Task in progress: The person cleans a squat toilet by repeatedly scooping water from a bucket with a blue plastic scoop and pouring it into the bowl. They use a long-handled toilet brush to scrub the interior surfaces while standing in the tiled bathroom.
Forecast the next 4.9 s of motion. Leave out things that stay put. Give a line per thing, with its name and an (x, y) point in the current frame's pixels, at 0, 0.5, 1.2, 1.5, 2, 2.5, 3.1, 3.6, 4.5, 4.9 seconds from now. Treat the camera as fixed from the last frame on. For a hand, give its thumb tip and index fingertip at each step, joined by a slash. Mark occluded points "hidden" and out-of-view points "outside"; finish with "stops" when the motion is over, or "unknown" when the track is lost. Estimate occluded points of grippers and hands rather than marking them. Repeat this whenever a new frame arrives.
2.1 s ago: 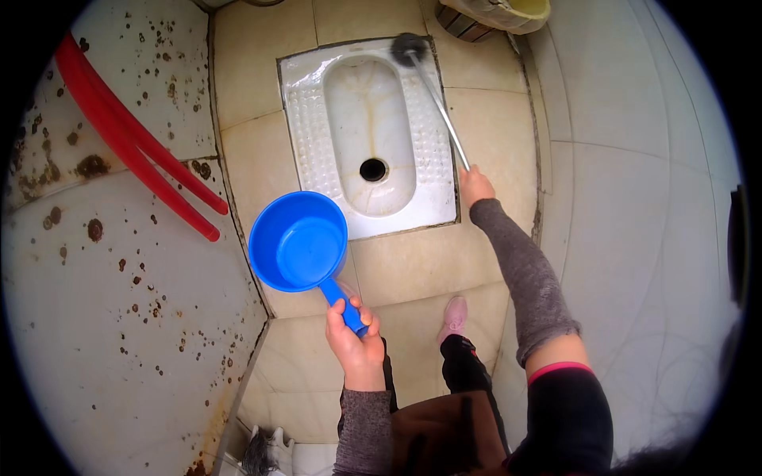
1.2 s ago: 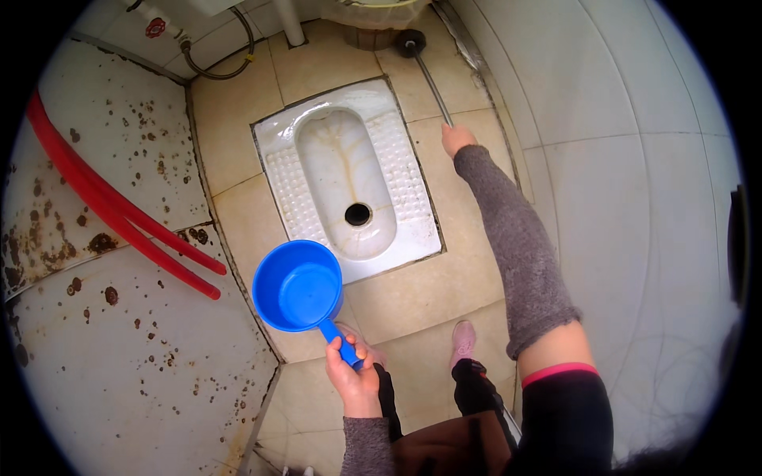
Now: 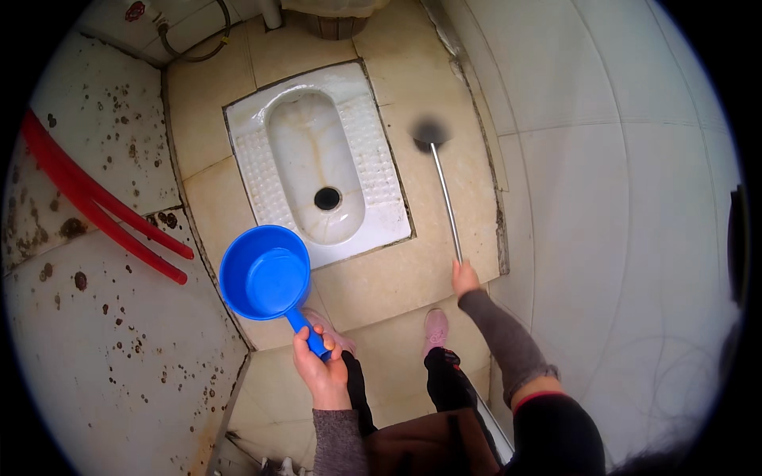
blue plastic water scoop: (269, 278) (267, 290) (263, 290) (273, 292) (266, 288) (262, 290) (280, 296) (289, 299) (280, 298) (271, 297)
long-handled toilet brush: (444, 190) (408, 164) (419, 213) (379, 135) (395, 138) (446, 263) (417, 220) (407, 221) (426, 210) (425, 224)
left hand: (303, 329)/(308, 329) (305, 337)/(310, 336) (303, 338)/(309, 335) (311, 339)/(317, 339) (306, 335)/(309, 327) (303, 338)/(306, 331) (318, 345)/(323, 342) (326, 346)/(331, 345) (318, 345)/(324, 343) (312, 345)/(318, 342)
right hand: (454, 262)/(461, 267) (434, 230)/(444, 234) (442, 278)/(452, 279) (411, 200)/(423, 203) (438, 199)/(449, 201) (474, 322)/(482, 323) (466, 269)/(476, 266) (466, 267)/(474, 264) (459, 273)/(469, 272) (460, 285)/(469, 284)

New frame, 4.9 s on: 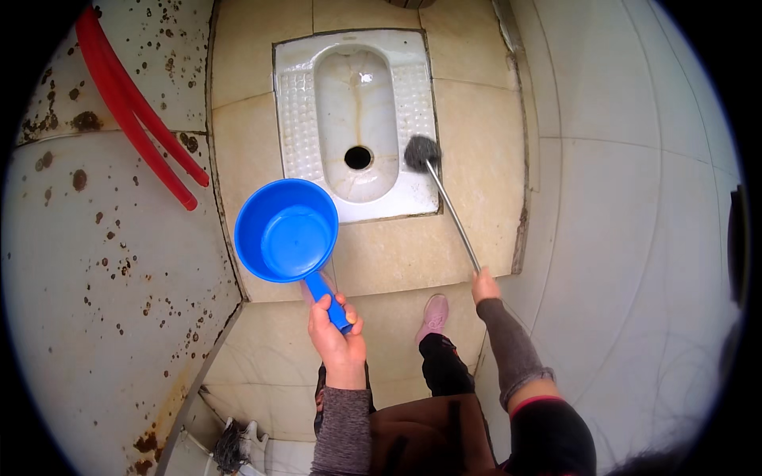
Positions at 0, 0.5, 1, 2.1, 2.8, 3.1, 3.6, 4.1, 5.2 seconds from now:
blue plastic water scoop: (290, 238) (286, 238) (280, 240) (264, 235) (253, 233) (257, 235) (258, 226) (260, 224) (256, 232)
long-handled toilet brush: (450, 206) (447, 208) (455, 166) (344, 104) (341, 152) (325, 76) (331, 95) (350, 82) (389, 63)
left hand: (325, 299)/(330, 297) (322, 297)/(328, 297) (317, 297)/(325, 296) (299, 292)/(307, 294) (291, 289)/(298, 288) (296, 289)/(300, 285) (295, 279)/(301, 279) (295, 278)/(301, 277) (292, 284)/(299, 285)
right hand: (473, 274)/(482, 275) (475, 273)/(484, 274) (471, 239)/(481, 241) (384, 165)/(397, 166) (386, 208)/(400, 206) (360, 132)/(374, 135) (371, 151)/(383, 153) (372, 145)/(383, 150) (401, 122)/(412, 128)

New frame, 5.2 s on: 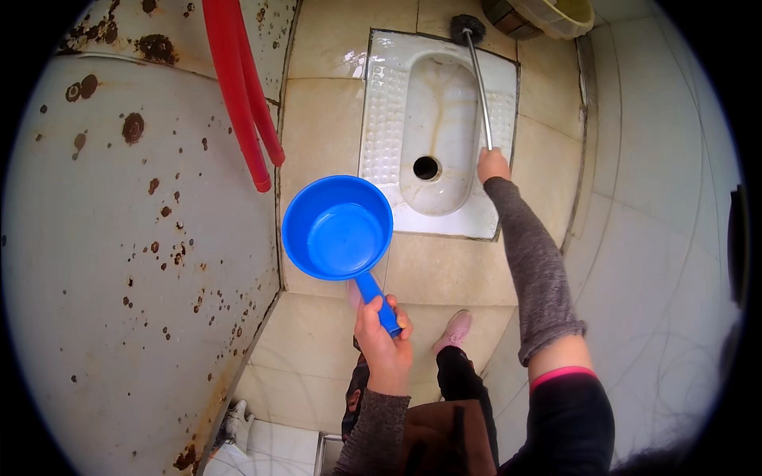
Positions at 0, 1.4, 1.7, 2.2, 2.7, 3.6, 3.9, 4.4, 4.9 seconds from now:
blue plastic water scoop: (342, 236) (336, 231) (333, 237) (327, 256) (337, 346) outside outside (179, 436) (91, 346)
long-handled toilet brush: (481, 86) (385, 93) (378, 87) (386, 125) (447, 245) (471, 353) (340, 411) (208, 333) (182, 273)
left hand: (378, 298)/(382, 299) (372, 294)/(378, 294) (370, 299)/(375, 299) (370, 310)/(376, 310) (378, 383)/(379, 380) outside outside (205, 460)/(209, 458) (117, 386)/(120, 384)
right hand: (481, 147)/(487, 154) (420, 156)/(431, 160) (413, 150)/(425, 153) (434, 184)/(444, 184) (481, 296)/(491, 293) (490, 377)/(497, 381) (378, 433)/(387, 434) (240, 373)/(252, 369) (200, 318)/(208, 307)

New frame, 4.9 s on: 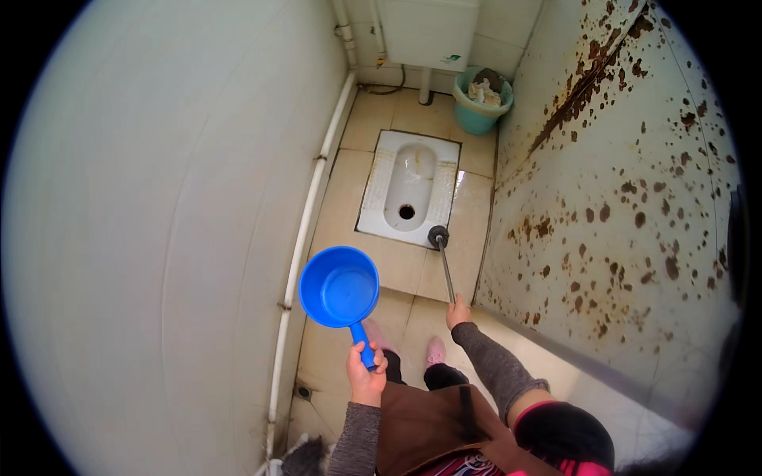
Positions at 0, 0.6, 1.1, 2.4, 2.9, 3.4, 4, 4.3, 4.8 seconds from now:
blue plastic water scoop: (342, 294) (388, 224) (387, 207) (378, 201) (369, 201) (368, 198) (371, 201) (379, 202) (377, 204)
long-handled toilet brush: (446, 268) (455, 203) (455, 203) (456, 188) (456, 199) (462, 200) (463, 221) (479, 194) (452, 188)
left hand: (362, 344)/(366, 344) (389, 258)/(392, 262) (384, 237)/(389, 241) (376, 229)/(380, 233) (369, 227)/(372, 231) (368, 225)/(371, 229) (370, 227)/(376, 230) (377, 229)/(381, 233) (377, 232)/(382, 235)
right hand: (452, 303)/(458, 297) (450, 250)/(455, 251) (444, 247)/(448, 255) (448, 238)/(454, 246) (447, 245)/(452, 252) (454, 241)/(460, 248) (460, 265)/(465, 273) (468, 238)/(471, 249) (453, 234)/(459, 242)

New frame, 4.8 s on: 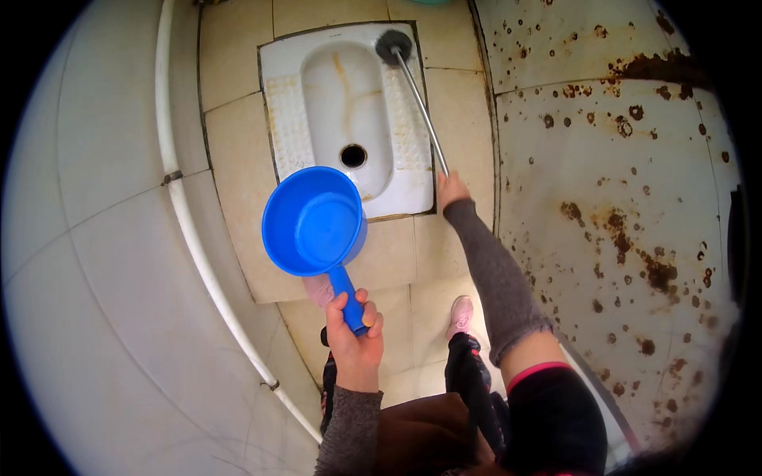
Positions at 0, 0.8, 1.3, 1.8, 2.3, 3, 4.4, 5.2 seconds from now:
blue plastic water scoop: (318, 230) (290, 226) (263, 225) (264, 225) (268, 228) (246, 249) (253, 246) (243, 248)
long-handled toilet brush: (421, 106) (331, 67) (389, 73) (422, 75) (344, 104) (334, 178) (409, 155) (403, 114)
left hand: (346, 295)/(356, 293) (321, 290)/(331, 287) (295, 286)/(305, 283) (295, 284)/(306, 281) (300, 289)/(308, 283) (281, 301)/(294, 300) (289, 300)/(298, 296) (284, 295)/(295, 294)
right hand: (445, 182)/(455, 189) (375, 114)/(388, 119) (414, 133)/(426, 141) (428, 137)/(439, 146) (378, 168)/(392, 171) (374, 228)/(388, 228) (459, 208)/(454, 182) (467, 106)/(451, 88)

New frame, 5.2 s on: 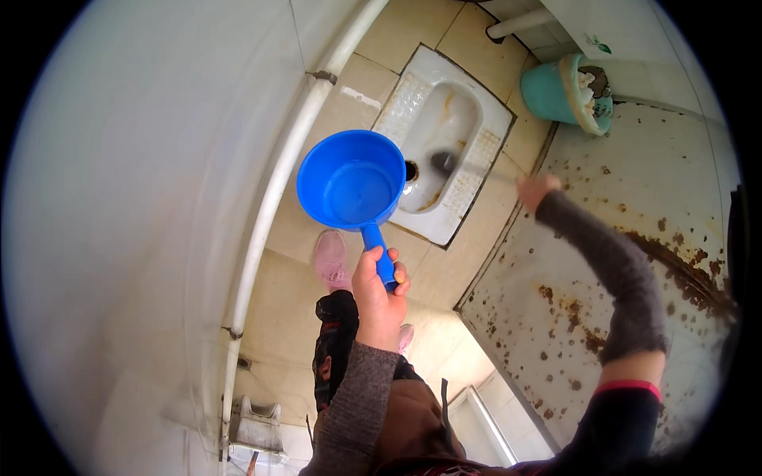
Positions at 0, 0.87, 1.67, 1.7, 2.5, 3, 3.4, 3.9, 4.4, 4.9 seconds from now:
blue plastic water scoop: (354, 188) (352, 194) (347, 203) (349, 203) (389, 200) (401, 207) (401, 197) (401, 195) (407, 196) (401, 193)
long-handled toilet brush: (483, 173) (469, 199) (462, 179) (453, 193) (425, 188) (427, 164) (420, 192) (420, 188) (433, 161) (441, 145)
right hand: (526, 196)/(524, 180) (507, 209)/(511, 208) (498, 204)/(498, 198) (493, 212)/(495, 207) (417, 245)/(416, 245) (412, 224)/(412, 224) (420, 255)/(426, 245) (418, 251)/(423, 237) (420, 226)/(432, 209) (421, 213)/(431, 199)

